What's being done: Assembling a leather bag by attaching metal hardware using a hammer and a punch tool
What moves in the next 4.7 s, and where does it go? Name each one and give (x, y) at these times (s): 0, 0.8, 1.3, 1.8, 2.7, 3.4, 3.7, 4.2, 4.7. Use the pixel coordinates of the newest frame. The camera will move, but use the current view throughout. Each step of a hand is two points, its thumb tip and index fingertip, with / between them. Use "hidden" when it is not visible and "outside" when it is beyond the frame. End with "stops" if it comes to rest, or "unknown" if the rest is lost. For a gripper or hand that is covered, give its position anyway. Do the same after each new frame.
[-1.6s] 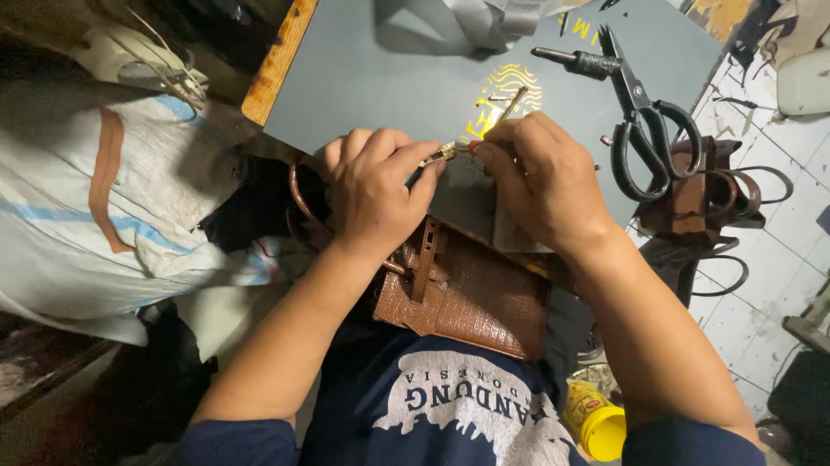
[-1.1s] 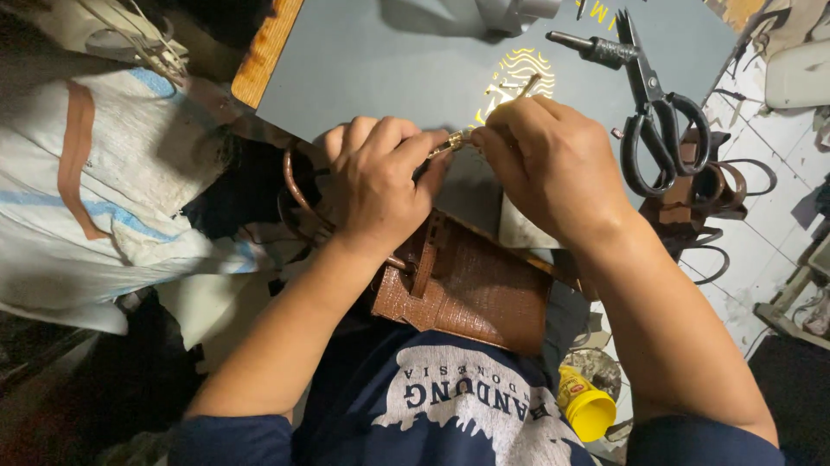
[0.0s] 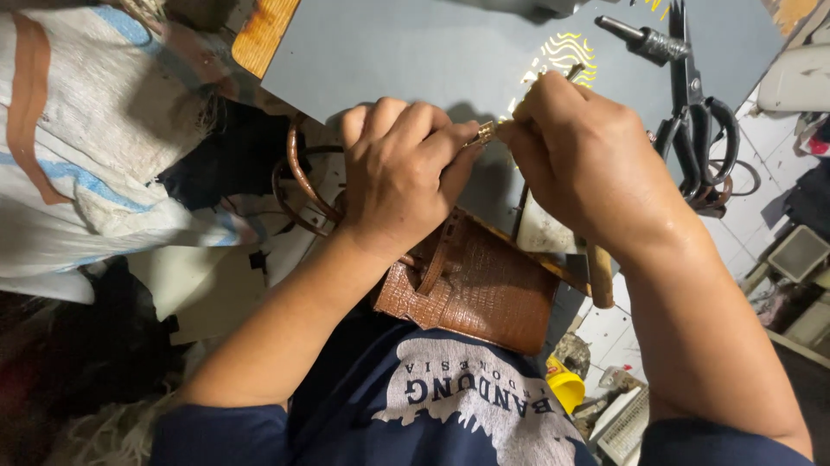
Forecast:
red-handled screwdriver: hidden (507, 134) (510, 130) (505, 125) (508, 131) (542, 142) (536, 140) (510, 130) (503, 131)
left hand: (488, 143)/(462, 147) (486, 136)/(467, 138) (481, 134)/(453, 148) (479, 134)/(469, 134) (474, 123)/(461, 136) (474, 138)/(465, 139) (474, 138)/(464, 141) (482, 139)/(451, 146) (487, 139)/(473, 128)
right hand: (514, 128)/(544, 131) (509, 134)/(538, 144) (513, 140)/(531, 131) (508, 131)/(540, 136) (512, 137)/(525, 132) (529, 139)/(540, 133) (525, 138)/(537, 133) (511, 126)/(550, 141) (504, 125)/(537, 139)

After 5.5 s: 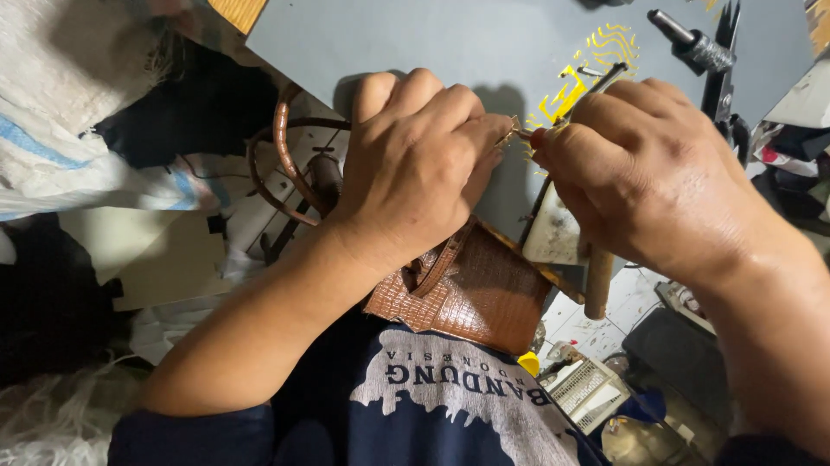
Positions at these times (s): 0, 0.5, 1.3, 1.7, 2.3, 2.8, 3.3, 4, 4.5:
gold metal clasp plate: (506, 135) (503, 144) (498, 195) (501, 197) (490, 206) (514, 226) (493, 221) (486, 213) (490, 206)
red-handled screwdriver: (539, 137) (632, 156) (577, 279) (555, 263) (540, 264) (534, 268) (519, 260) (514, 251) (524, 246)
small silver screwdriver bit: (521, 133) (584, 141) (558, 255) (545, 239) (530, 244) (527, 249) (513, 243) (510, 236) (517, 230)
left hand: (515, 135)/(499, 139) (510, 157)/(508, 135) (494, 194)/(527, 175) (498, 197)/(518, 184) (486, 195)/(500, 209) (531, 209)/(524, 222) (509, 203)/(504, 215) (496, 195)/(493, 213) (500, 191)/(495, 215)
right hand: (545, 145)/(549, 152) (648, 161)/(642, 156) (574, 295)/(570, 253) (562, 278)/(542, 246) (542, 282)/(532, 242) (543, 269)/(514, 266) (526, 261)/(506, 263) (514, 252)/(500, 266) (524, 248)/(509, 269)

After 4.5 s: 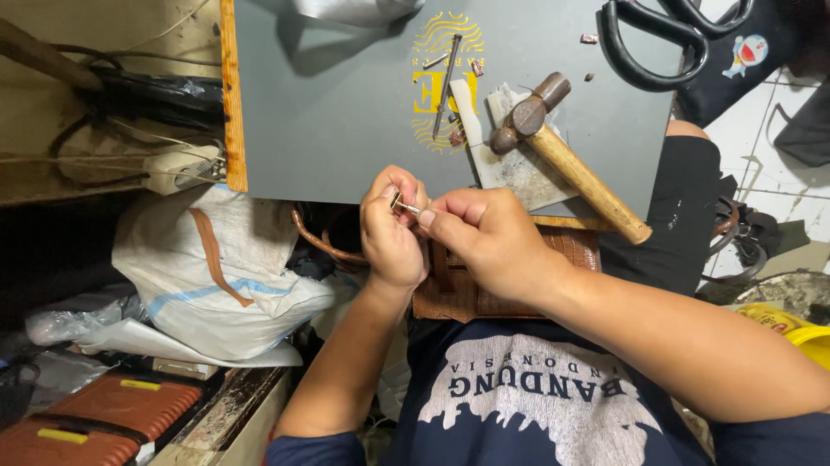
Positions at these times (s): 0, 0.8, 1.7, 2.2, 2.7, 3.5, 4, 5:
gold metal clasp plate: (396, 201) (397, 198) (392, 201) (393, 161) (387, 161) (380, 163) (372, 170) (379, 168)
red-handled screwdriver: (424, 215) (434, 216) (452, 200) (445, 132) (401, 148) (391, 156) hidden hidden
small silver screwdriver bit: (407, 207) (408, 203) (410, 202) (416, 148) (387, 157) hidden hidden hidden
left hand: (393, 188)/(408, 204) (393, 180)/(414, 202) (397, 205)/(412, 164) (400, 169)/(384, 151) (391, 168)/(381, 153) (386, 170)/(378, 153) (380, 172)/(376, 152) (382, 170)/(376, 166)
right hand: (426, 216)/(422, 236) (424, 217)/(431, 218) (441, 214)/(442, 177) (429, 148)/(429, 124) (402, 148)/(411, 136) (394, 151)/(397, 146) (387, 149)/(405, 143) (400, 149)/(426, 139)

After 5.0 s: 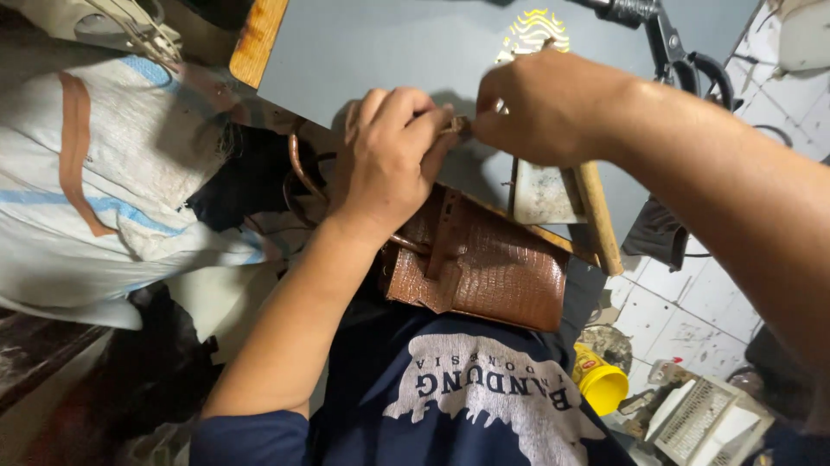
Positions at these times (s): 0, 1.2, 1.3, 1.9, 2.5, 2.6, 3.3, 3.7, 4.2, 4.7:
gold metal clasp plate: (453, 127) (449, 141) (448, 139) (442, 129) (440, 126) (439, 126) (438, 125) (434, 124) (441, 125) (498, 160)
red-handled screwdriver: hidden (489, 151) (488, 151) (483, 147) (488, 151) (486, 152) (481, 151) (469, 147) (541, 137) (627, 243)
small silver screwdriver bit: hidden (497, 157) (495, 159) (488, 155) (484, 151) (481, 152) (475, 150) (470, 148) (544, 142) (600, 220)
left hand: (465, 130)/(441, 123) (437, 135)/(421, 162) (435, 132)/(419, 161) (416, 124)/(416, 154) (410, 123)/(418, 156) (410, 124)/(420, 157) (410, 124)/(418, 158) (404, 123)/(416, 156) (424, 116)/(416, 151) (510, 162)/(503, 111)
right hand: (483, 116)/(492, 119) (484, 157)/(502, 180) (488, 156)/(510, 178) (493, 150)/(523, 155) (504, 149)/(529, 168) (501, 150)/(526, 166) (485, 154)/(513, 171) (473, 140)/(496, 159) (544, 145)/(553, 139) (617, 253)/(641, 220)

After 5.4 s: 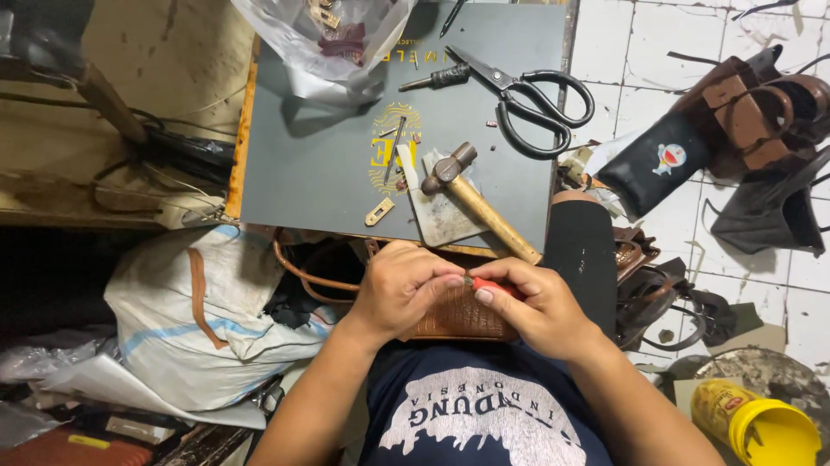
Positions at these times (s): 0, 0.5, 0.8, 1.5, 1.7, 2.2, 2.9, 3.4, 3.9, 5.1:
gold metal clasp plate: (379, 211) (379, 211) (379, 211) (379, 211) (379, 211) (379, 211) (379, 211) (379, 211) (379, 211) (358, 204)
red-handled screwdriver: (486, 286) (498, 274) (500, 273) (505, 281) (503, 287) (483, 249) (475, 255) (460, 263) (427, 297) (370, 197)
small silver screwdriver bit: (386, 132) (386, 132) (388, 132) (392, 130) (401, 149) (430, 211) (437, 240) (430, 254) (389, 287) (359, 200)
left hand: (462, 275)/(464, 276) (371, 140)/(368, 133) (389, 116)/(385, 106) (390, 140)/(388, 132) (386, 136)/(384, 134) (420, 207)/(423, 199) (431, 234)/(436, 230) (427, 256)/(428, 242) (386, 288)/(390, 281) (356, 212)/(351, 209)
right hand: (479, 292)/(473, 277) (487, 281)/(484, 265) (489, 281)/(487, 265) (493, 289)/(491, 274) (491, 291)/(487, 274) (465, 256)/(466, 237) (459, 261)/(464, 241) (446, 275)/(450, 248) (429, 306)/(423, 284) (377, 201)/(367, 196)

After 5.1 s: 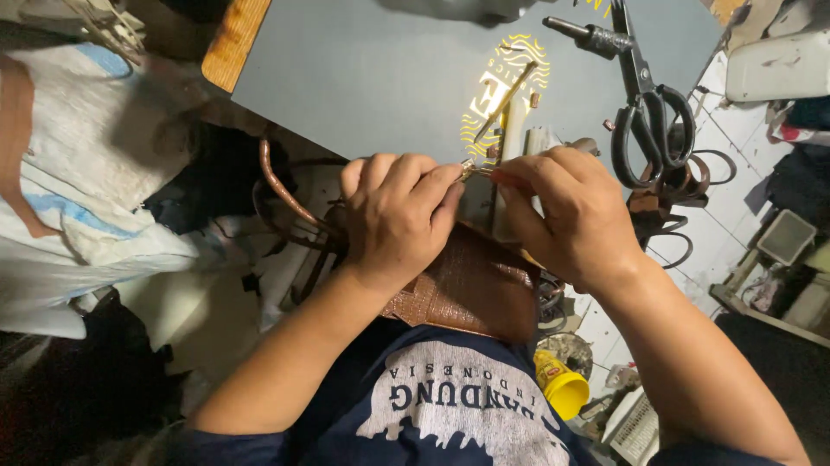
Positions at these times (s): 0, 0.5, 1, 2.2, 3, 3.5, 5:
gold metal clasp plate: (466, 170) (465, 167) (463, 169) (446, 159) (439, 152) (439, 152) (453, 174)
red-handled screwdriver: (501, 175) (479, 172) (474, 170) (479, 166) (477, 167) (482, 170) (486, 175)
small silver screwdriver bit: (480, 170) (466, 169) (461, 170) (468, 165) (468, 167) (473, 168) (467, 174)
left hand: (461, 180)/(459, 175) (450, 180)/(453, 170) (422, 168)/(434, 179) (405, 154)/(408, 167) (378, 153)/(400, 168) (381, 154)/(402, 168) (443, 181)/(433, 181)
right hand: (506, 183)/(502, 173) (500, 184)/(475, 172) (476, 175)/(495, 179) (472, 166)/(480, 195) (485, 172)/(511, 180) (490, 170)/(521, 187) (481, 179)/(490, 162)

